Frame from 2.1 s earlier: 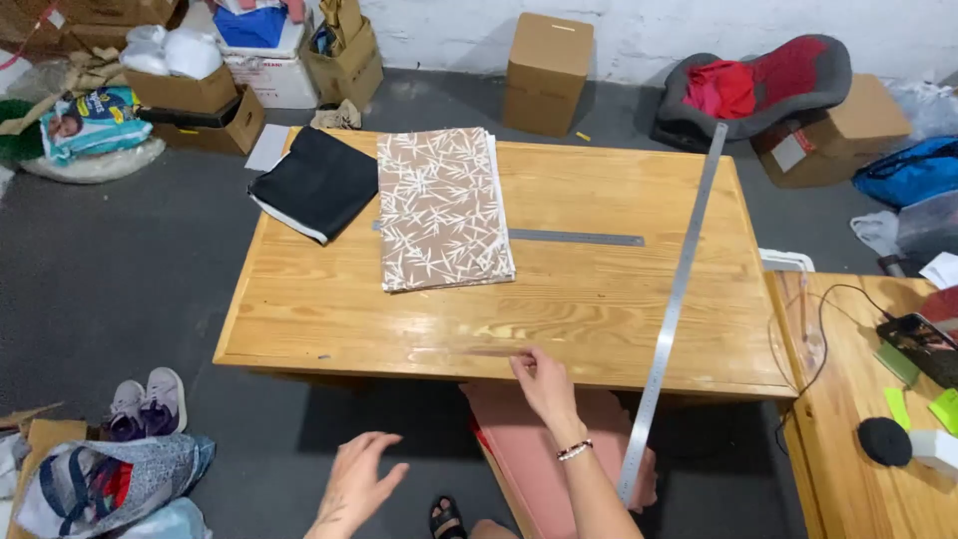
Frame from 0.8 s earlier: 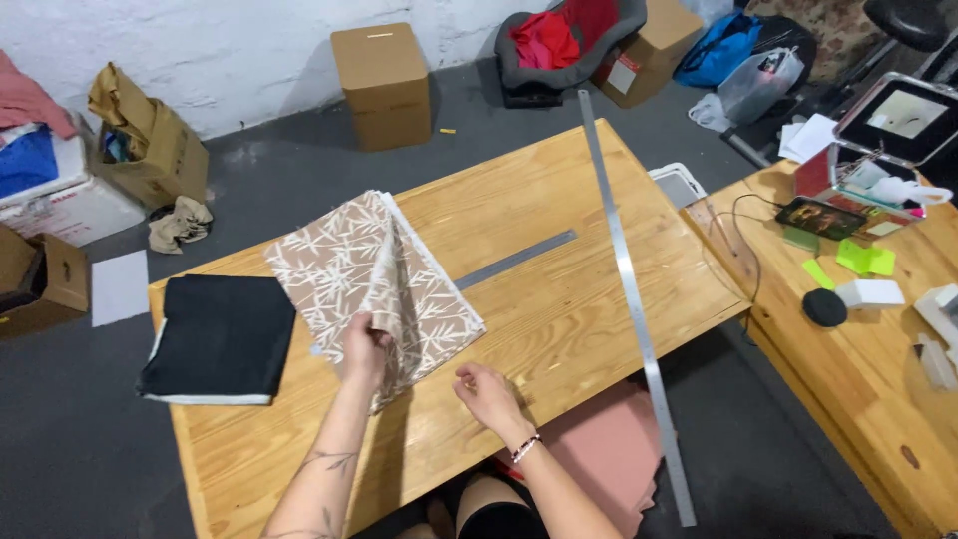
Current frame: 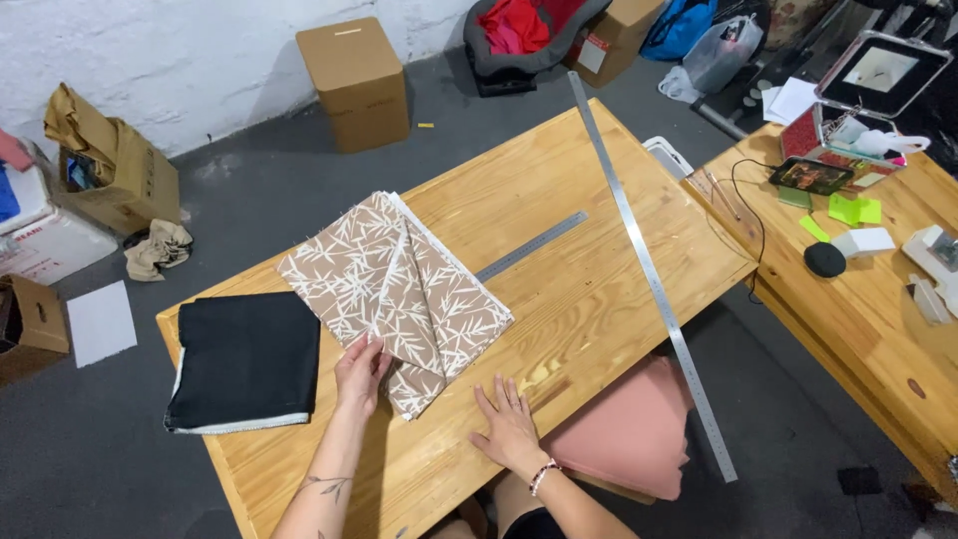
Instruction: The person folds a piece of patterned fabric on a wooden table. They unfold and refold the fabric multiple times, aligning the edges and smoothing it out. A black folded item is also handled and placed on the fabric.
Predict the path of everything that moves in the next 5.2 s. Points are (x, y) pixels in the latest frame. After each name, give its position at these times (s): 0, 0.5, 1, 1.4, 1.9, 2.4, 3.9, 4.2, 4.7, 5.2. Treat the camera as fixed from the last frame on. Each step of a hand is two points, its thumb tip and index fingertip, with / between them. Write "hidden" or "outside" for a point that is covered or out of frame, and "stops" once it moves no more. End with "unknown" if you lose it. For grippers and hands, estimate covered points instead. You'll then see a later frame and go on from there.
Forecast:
beige leaf-patterned fabric: (371, 284) (371, 289) (372, 286) (365, 290) (381, 309) (373, 224) stops
left hand: (379, 340)/(374, 332) (385, 350)/(378, 347) (401, 349)/(391, 346) (385, 332)/(390, 340) (391, 371)/(369, 378) (627, 256)/(607, 236) (631, 253)/(618, 229) stops
right hand: (468, 435)/(477, 385) (466, 447)/(477, 386) (484, 434)/(483, 392) (487, 366)/(483, 360) (526, 307)/(522, 299) (785, 213)/(788, 209) (802, 183)/(824, 175) (811, 181)/(840, 176) (812, 184)/(834, 177) (830, 185)/(852, 186)

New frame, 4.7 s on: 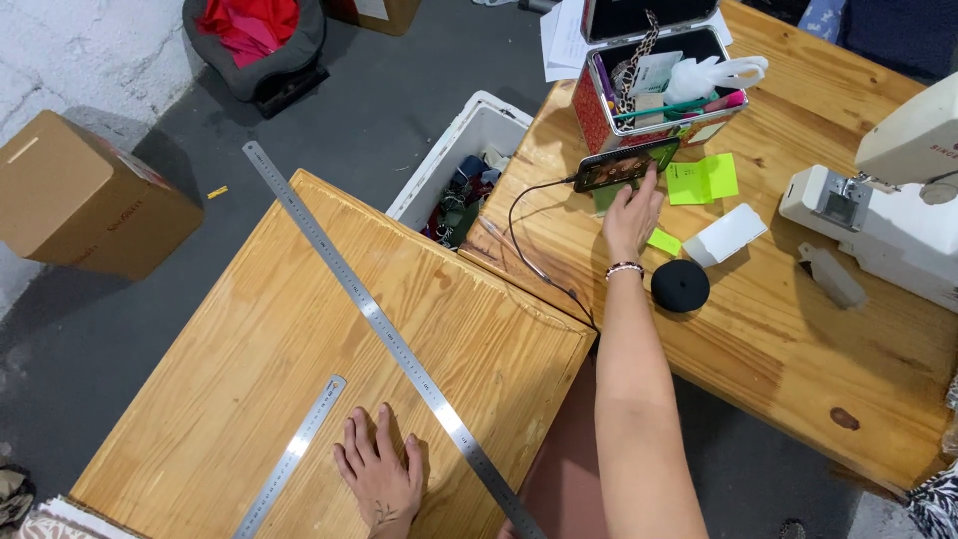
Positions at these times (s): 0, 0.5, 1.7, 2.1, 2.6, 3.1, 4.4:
beige leaf-patterned fabric: (67, 524) (67, 524) (67, 524) outside outside outside outside
left hand: (410, 439)/(381, 409) (409, 442)/(381, 410) outside outside outside outside outside
right hand: (631, 185)/(657, 161) (646, 201)/(676, 189) outside outside outside outside outside

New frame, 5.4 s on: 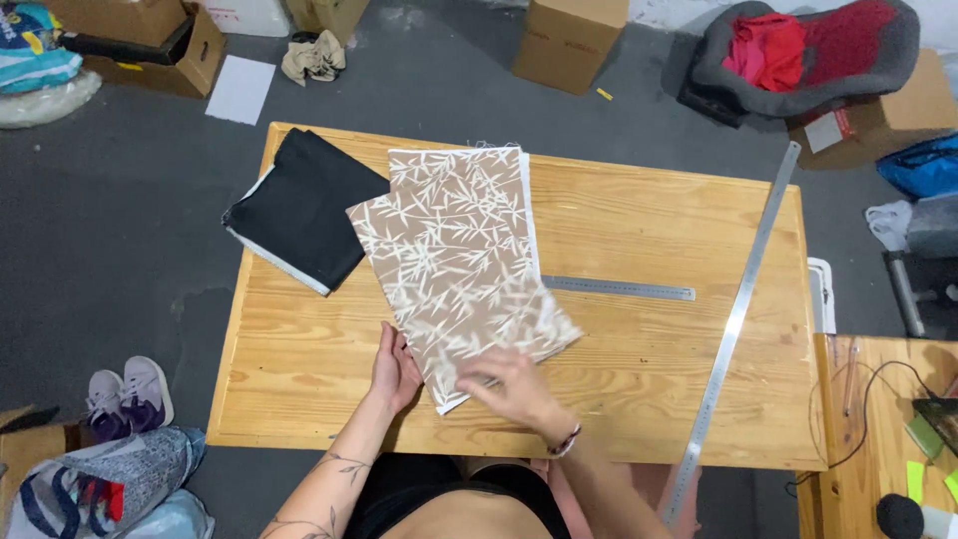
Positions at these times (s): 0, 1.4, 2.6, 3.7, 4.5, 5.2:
beige leaf-patterned fabric: (457, 296) (692, 319) (760, 363) stops
beige leaf-patterned fabric: (472, 177) (472, 177) (470, 260) (550, 284) (555, 377) (499, 352)
left hand: (387, 322)/(418, 323) (593, 229)/(594, 237) (487, 338)/(482, 335) (545, 313)/(547, 310) (392, 349)/(384, 357) (333, 413)/(314, 405)
right hand: (458, 383)/(458, 378) (751, 439)/(779, 424) (531, 344)/(540, 328) (544, 350)/(545, 301) (705, 335)/(703, 333) (596, 399)/(608, 354)

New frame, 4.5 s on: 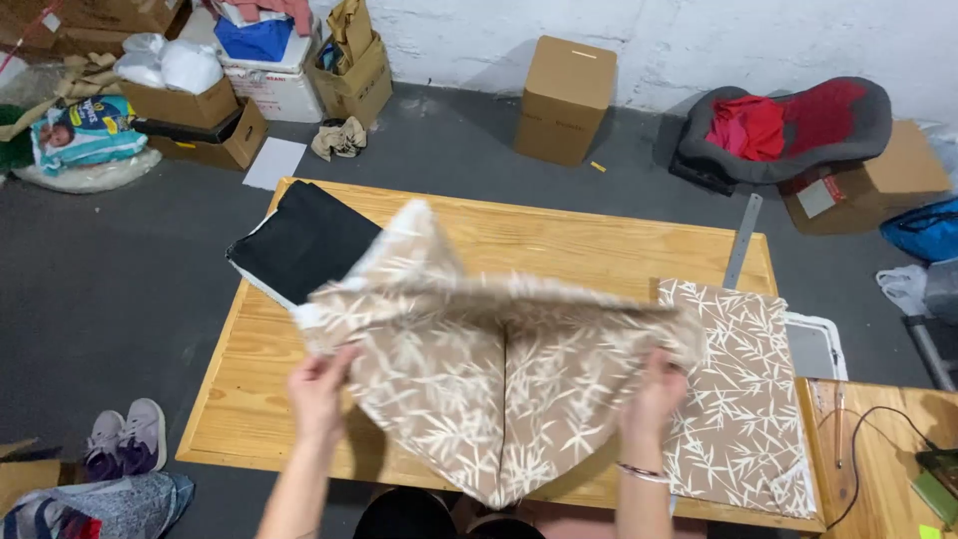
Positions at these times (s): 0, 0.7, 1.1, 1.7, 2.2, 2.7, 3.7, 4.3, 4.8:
beige leaf-patterned fabric: (494, 367) (467, 372) (466, 359) (471, 346) (493, 349) (477, 344) (485, 289) stops
black folded fabric: (302, 243) (302, 243) (302, 243) (302, 243) (302, 243) (302, 243) (381, 200) (593, 351) (637, 376)
left hand: (356, 350)/(348, 356) (306, 428)/(291, 422) (308, 417)/(288, 423) (250, 286)/(217, 283) (400, 353)/(378, 348) (396, 339)/(371, 336) (345, 231)/(349, 211) (558, 303)/(567, 291) (601, 326)/(614, 319)
right hand: (659, 349)/(660, 350) (563, 423)/(575, 377) (470, 432)/(462, 421) (748, 313)/(776, 309) (686, 436)/(694, 412) (624, 387)/(619, 366) (554, 329)/(552, 317) (621, 375)/(629, 362) (672, 409)/(684, 393)

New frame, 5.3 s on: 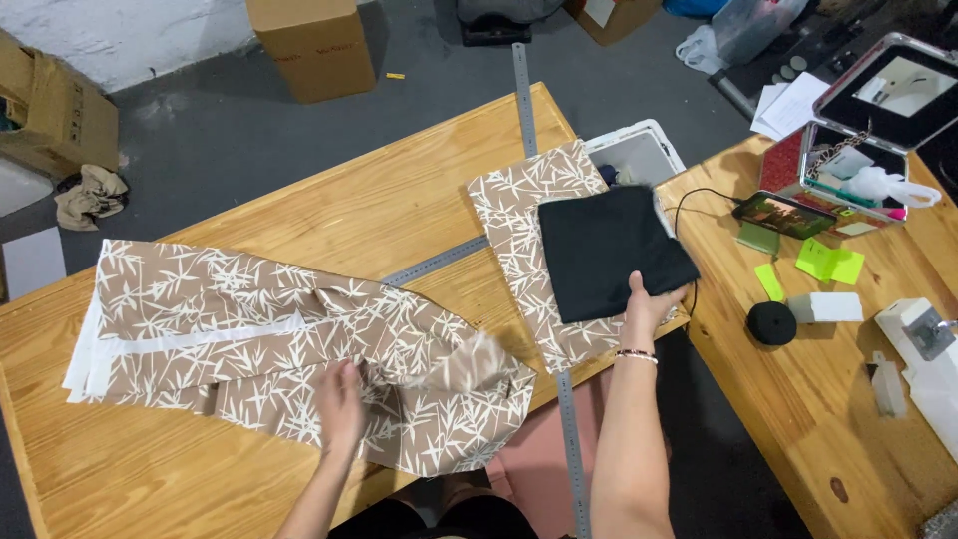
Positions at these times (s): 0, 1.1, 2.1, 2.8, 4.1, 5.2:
beige leaf-patterned fabric: (307, 352) (302, 374) (269, 357) (307, 381) (229, 419) (282, 406)
left hand: (349, 363)/(347, 360) (240, 418)/(226, 408) (119, 427)/(127, 418) (174, 500)/(182, 488) (213, 443)/(139, 431) (432, 393)/(411, 384)
right hand: (636, 275)/(687, 281) (415, 330)/(401, 315) (427, 250)/(438, 255) (452, 332)/(460, 326) (439, 315)/(456, 296) (393, 470)/(392, 447)

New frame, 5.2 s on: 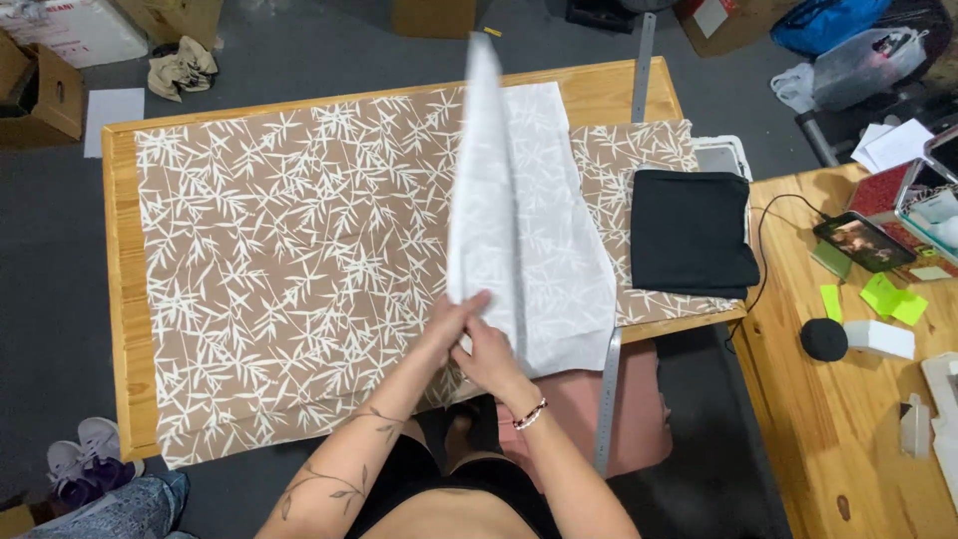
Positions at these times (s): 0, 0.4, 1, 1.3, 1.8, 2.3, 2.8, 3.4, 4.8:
beige leaf-patterned fabric: (367, 262) (385, 253) (382, 254) (381, 260) (381, 274) (381, 263) (390, 264) (358, 250) (358, 250)
black folded fabric: (692, 232) (692, 232) (692, 232) (692, 232) (692, 232) (692, 232) (692, 232) (692, 226) (472, 279)
left hand: (506, 288)/(476, 285) (361, 316)/(337, 318) (354, 325)/(337, 325) (391, 321)/(367, 318) (576, 362)/(569, 338) (411, 330)/(379, 297) (418, 332)/(368, 274) (420, 325)/(369, 271) (366, 295)/(384, 299)
right hand: (448, 350)/(450, 332) (597, 318)/(636, 302) (586, 320)/(598, 292) (607, 336)/(629, 326) (552, 299)/(569, 277) (554, 294)/(551, 278) (524, 160)/(547, 121) (627, 256)/(662, 244) (426, 374)/(434, 373)

